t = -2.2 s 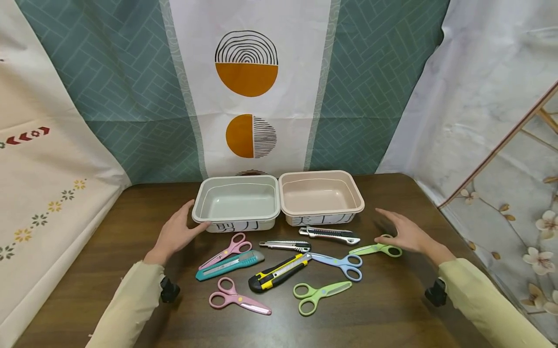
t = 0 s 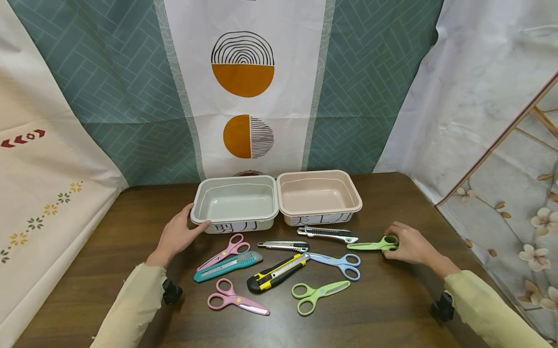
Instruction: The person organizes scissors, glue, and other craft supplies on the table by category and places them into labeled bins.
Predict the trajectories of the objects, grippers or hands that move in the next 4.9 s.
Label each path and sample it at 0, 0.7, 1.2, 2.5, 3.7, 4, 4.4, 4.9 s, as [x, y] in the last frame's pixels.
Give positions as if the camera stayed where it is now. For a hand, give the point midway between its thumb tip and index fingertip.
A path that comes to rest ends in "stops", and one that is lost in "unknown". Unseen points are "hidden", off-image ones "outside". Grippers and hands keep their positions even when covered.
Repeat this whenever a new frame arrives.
green scissors: [376, 246] [363, 236] [336, 233] [282, 217] [257, 206] [254, 205] [249, 204] [246, 213]
right hand: [383, 246] [371, 235] [344, 232] [289, 215] [264, 203] [262, 204] [256, 204] [254, 202]

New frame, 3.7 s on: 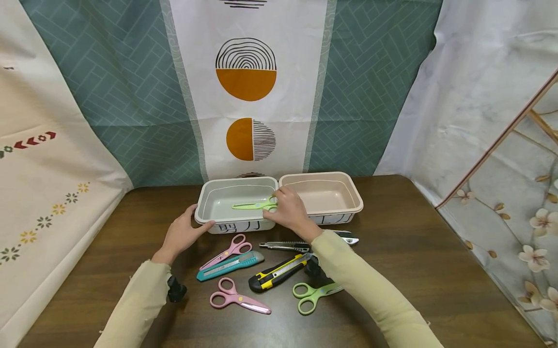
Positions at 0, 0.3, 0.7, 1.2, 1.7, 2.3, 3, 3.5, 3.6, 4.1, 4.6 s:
green scissors: [259, 206] [256, 206] [251, 204] [248, 213] stops
right hand: [266, 204] [264, 204] [258, 205] [256, 203] [263, 202] [274, 204] [290, 217] [306, 230] [311, 234] [332, 251] [343, 264]

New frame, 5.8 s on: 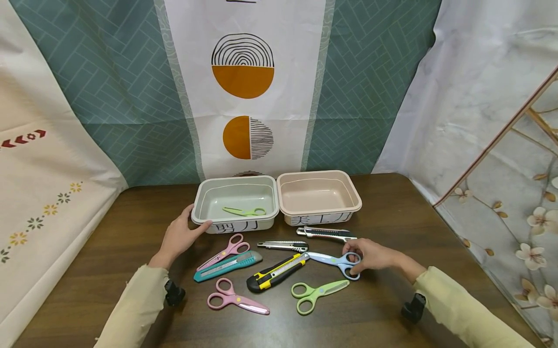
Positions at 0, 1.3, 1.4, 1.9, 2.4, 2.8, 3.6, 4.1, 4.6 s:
light blue scissors: [337, 262] [342, 250] [339, 247] [325, 233] [308, 220] [291, 212] [266, 203] [260, 200] [255, 201]
right hand: [346, 266] [348, 248] [345, 244] [330, 228] [314, 215] [297, 207] [272, 198] [266, 196] [261, 198]

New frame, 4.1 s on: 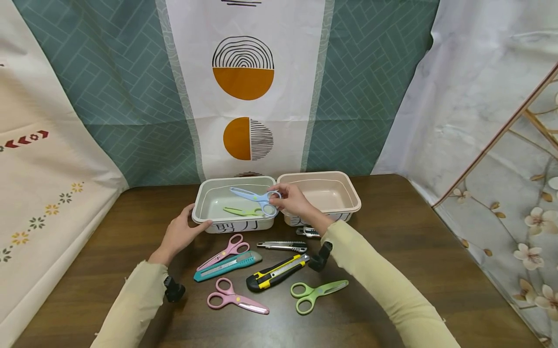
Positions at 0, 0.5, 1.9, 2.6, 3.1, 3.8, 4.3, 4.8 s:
right hand: [265, 196] [260, 198] [255, 196] [257, 194] [264, 196] [276, 206] [285, 230] [305, 254]

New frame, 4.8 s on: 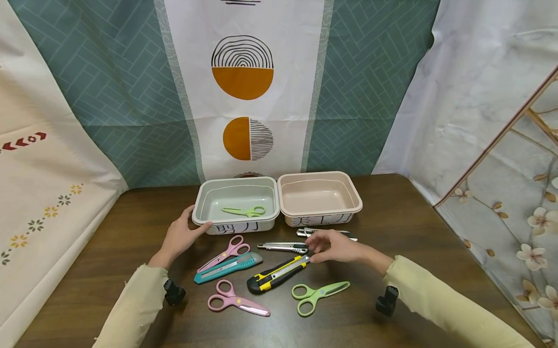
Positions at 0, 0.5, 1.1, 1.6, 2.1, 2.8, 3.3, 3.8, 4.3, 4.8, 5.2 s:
green scissors: [316, 294] [316, 294] [316, 294] [316, 294] [318, 292] [316, 279] [310, 252] [296, 228] [282, 217] [271, 213] [260, 207]
right hand: [306, 253] [317, 279] [323, 291] [325, 292] [327, 291] [324, 279] [318, 253] [307, 232] [293, 222] [279, 217] [268, 211]

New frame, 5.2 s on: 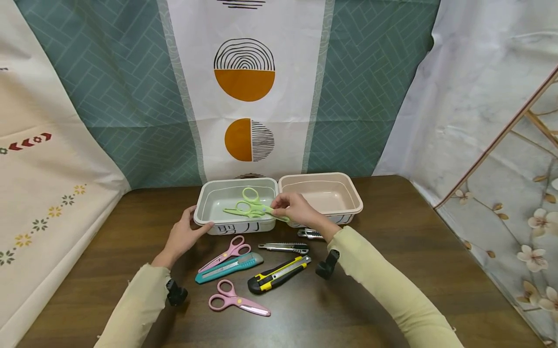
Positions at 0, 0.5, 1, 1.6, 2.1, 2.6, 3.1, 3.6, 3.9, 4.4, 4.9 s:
green scissors: [261, 208] [252, 199] [248, 196] [243, 203] [244, 205] [237, 215] stops
right hand: [268, 212] [259, 205] [254, 202] [250, 204] [251, 207] [248, 209] [250, 209] [250, 218] [248, 227] [242, 253] [235, 285]

